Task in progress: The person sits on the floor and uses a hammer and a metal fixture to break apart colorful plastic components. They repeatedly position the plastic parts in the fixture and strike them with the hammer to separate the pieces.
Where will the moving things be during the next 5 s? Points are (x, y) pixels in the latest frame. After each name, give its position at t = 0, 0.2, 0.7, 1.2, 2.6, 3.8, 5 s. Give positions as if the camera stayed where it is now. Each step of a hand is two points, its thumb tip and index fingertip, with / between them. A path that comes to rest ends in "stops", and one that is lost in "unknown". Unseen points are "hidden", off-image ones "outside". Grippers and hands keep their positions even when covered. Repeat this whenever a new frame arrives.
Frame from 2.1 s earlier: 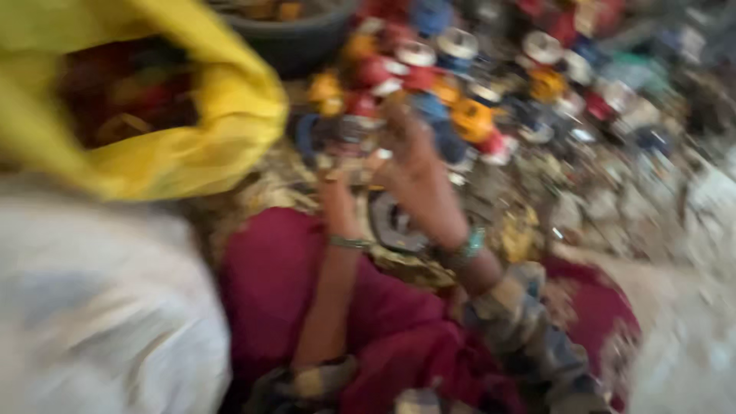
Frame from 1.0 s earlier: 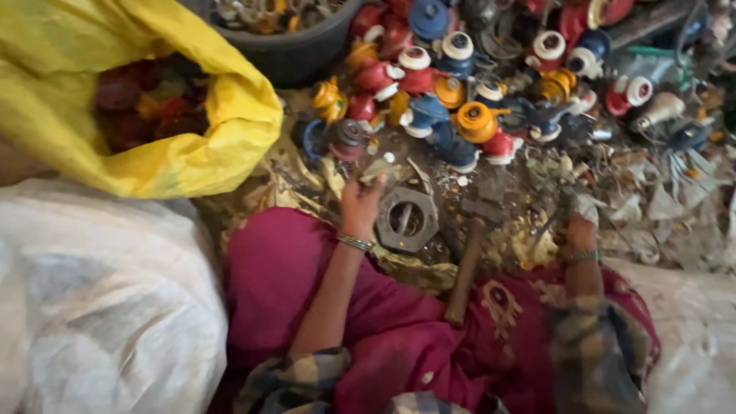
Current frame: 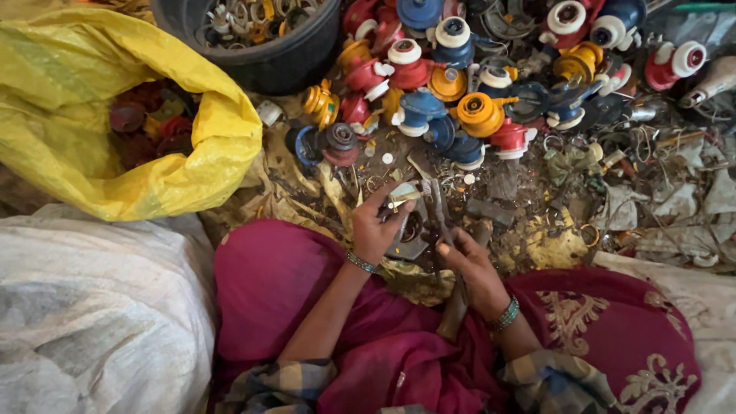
yellow and grey metal regulator part: (403, 195) (404, 196) (405, 206) (409, 218) (417, 215) (416, 211) (407, 210)
dark metal pliers: (440, 216) (435, 217) (435, 220) (435, 235) (441, 223) (443, 221) (437, 229)
left hand: (411, 202)/(400, 182) (413, 206)/(401, 185) (420, 214)/(404, 186) (401, 191)/(408, 202) (404, 190)/(408, 177) (396, 189)/(406, 184) (400, 197)/(402, 203)
right hand: (444, 247)/(436, 236) (437, 249)/(431, 238) (429, 253)/(427, 248) (432, 259)/(443, 245) (442, 254)/(451, 240) (443, 253)/(450, 240) (437, 257)/(443, 244)

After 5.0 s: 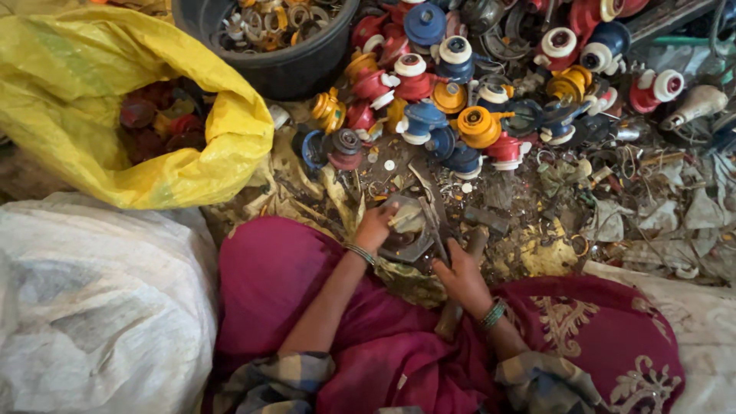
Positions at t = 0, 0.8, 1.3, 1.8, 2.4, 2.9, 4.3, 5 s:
yellow and grey metal regulator part: (407, 216) (417, 211) (418, 201) (417, 216) (412, 217) (422, 209) (422, 205) (414, 213)
dark metal pliers: (437, 233) (443, 227) (445, 226) (444, 228) (438, 228) (449, 225) (453, 225) (444, 228)
left hand: (400, 203)/(402, 209) (407, 202)/(401, 193) (397, 203)/(392, 194) (400, 193)/(407, 199) (397, 190)/(398, 181) (431, 224)/(419, 183) (428, 223)/(428, 203) (418, 208)/(412, 182)
right hand: (437, 260)/(442, 248) (442, 255)/(449, 250) (445, 256)/(449, 247) (443, 255)/(450, 248) (440, 259)/(443, 250) (449, 255)/(445, 248) (455, 252)/(453, 252) (445, 257)/(447, 247)

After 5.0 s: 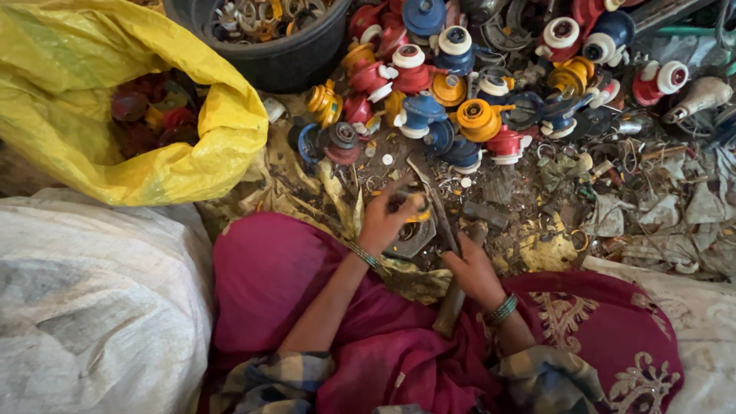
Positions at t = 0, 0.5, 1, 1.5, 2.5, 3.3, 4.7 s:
yellow and grey metal regulator part: (414, 209) (416, 199) (391, 207) (396, 191) (434, 218) (436, 219) (444, 223)
dark metal pliers: (445, 224) (446, 224) (531, 230) (521, 212) (509, 214) stops
left hand: (418, 204)/(412, 177) (426, 212)/(415, 178) (375, 187)/(391, 202) (396, 192)/(395, 185) (438, 231)/(439, 199) (425, 222)/(432, 217) (436, 235)/(440, 217)
right hand: (445, 253)/(447, 243) (447, 251)/(452, 239) (519, 227)/(528, 219) (500, 219)/(505, 226) (454, 218)/(453, 222) (445, 226)/(451, 233) (465, 222)/(455, 233)

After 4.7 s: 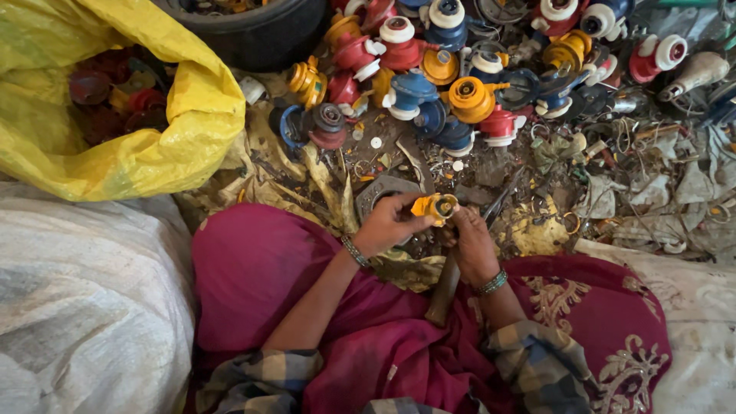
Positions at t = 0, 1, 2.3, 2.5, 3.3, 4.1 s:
left hand: (428, 220)/(431, 201) (426, 226)/(432, 207) (418, 219)/(429, 193) (418, 212)/(429, 186) (420, 205)/(428, 184) (417, 204)/(416, 191)
right hand: (457, 206)/(447, 218) (457, 209)/(440, 212) (455, 228)/(458, 215) (447, 227)/(443, 220) (440, 227)/(435, 239) (434, 229)/(436, 234)

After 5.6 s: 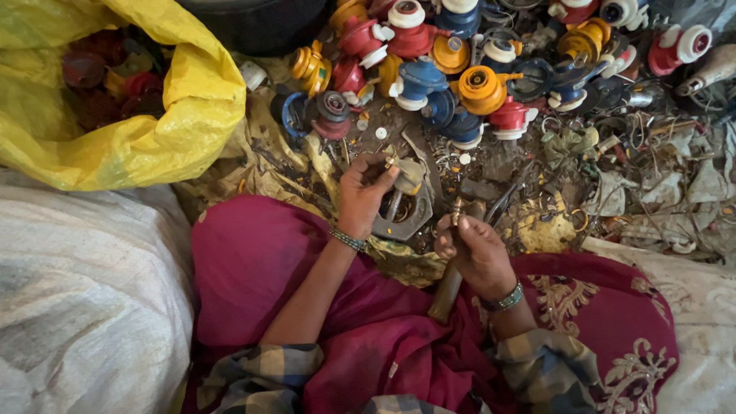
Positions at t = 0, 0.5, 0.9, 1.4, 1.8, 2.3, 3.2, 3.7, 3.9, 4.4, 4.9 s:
yellow and grey metal regulator part: (406, 176) (402, 174) (389, 169) (376, 160) (378, 163) (335, 156) hidden hidden hidden hidden hidden
hammer with wooden handle: (457, 262) (457, 262) (457, 262) (457, 262) (457, 262) (457, 262) (457, 262) (470, 250) (474, 248) (510, 238) (508, 239)
left hand: (394, 172)/(391, 160) (388, 166)/(384, 158) (375, 160)/(368, 149) (360, 153)/(353, 148) (362, 156)/(358, 142) (307, 151)/(313, 146) (341, 116)/(331, 104) (371, 126)/(363, 115) stops
right hand: (465, 219)/(443, 225) (467, 224)/(451, 226) (423, 272)/(420, 258) (444, 218)/(448, 207) (435, 229)/(439, 217) (440, 223)/(445, 206) (498, 210)/(507, 206) (465, 229)/(465, 233) (471, 229)/(470, 233) (522, 207)/(523, 217) (519, 214)/(540, 214)

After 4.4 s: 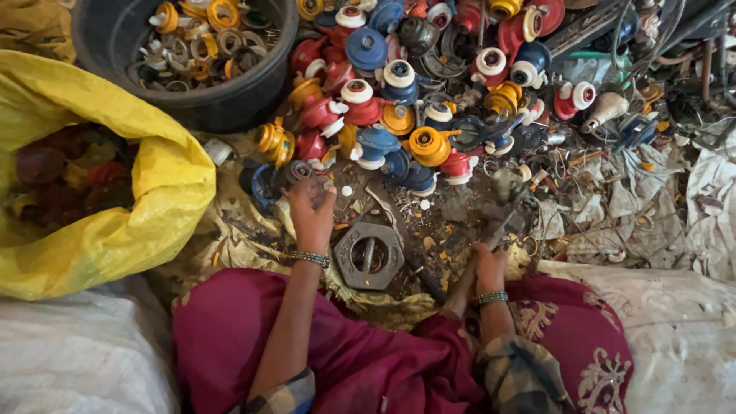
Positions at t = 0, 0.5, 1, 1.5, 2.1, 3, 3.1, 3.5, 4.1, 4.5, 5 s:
faded red regulator: (470, 16) (470, 16) (470, 16) (470, 16) (470, 16) (478, 16) (478, 16) (481, 16) (450, 19) (305, 194) (308, 185)
red regulator with cream ring: (520, 29) (520, 29) (520, 29) (520, 29) (520, 29) (520, 29) (520, 29) (520, 29) (520, 29) (520, 29) (533, 38)
left hand: (334, 190)/(323, 181) (333, 193)/(325, 183) (337, 192)/(328, 183) (343, 193)/(334, 181) (334, 188)/(320, 174) (331, 190)/(325, 176) (333, 191)/(326, 176) (339, 193)/(333, 181) (348, 199)/(344, 188) (289, 192)/(311, 182) (291, 194)/(306, 188)
right hand: (476, 239)/(479, 248) (475, 246)/(493, 243) (459, 249)/(477, 235) (448, 256)/(461, 240) (439, 263)/(455, 242) (471, 37)/(479, 13) (473, 28)/(484, 4) (480, 21)/(492, 10) (458, 38)/(481, 18) (413, 146)/(419, 106) (533, 32)/(552, 14)

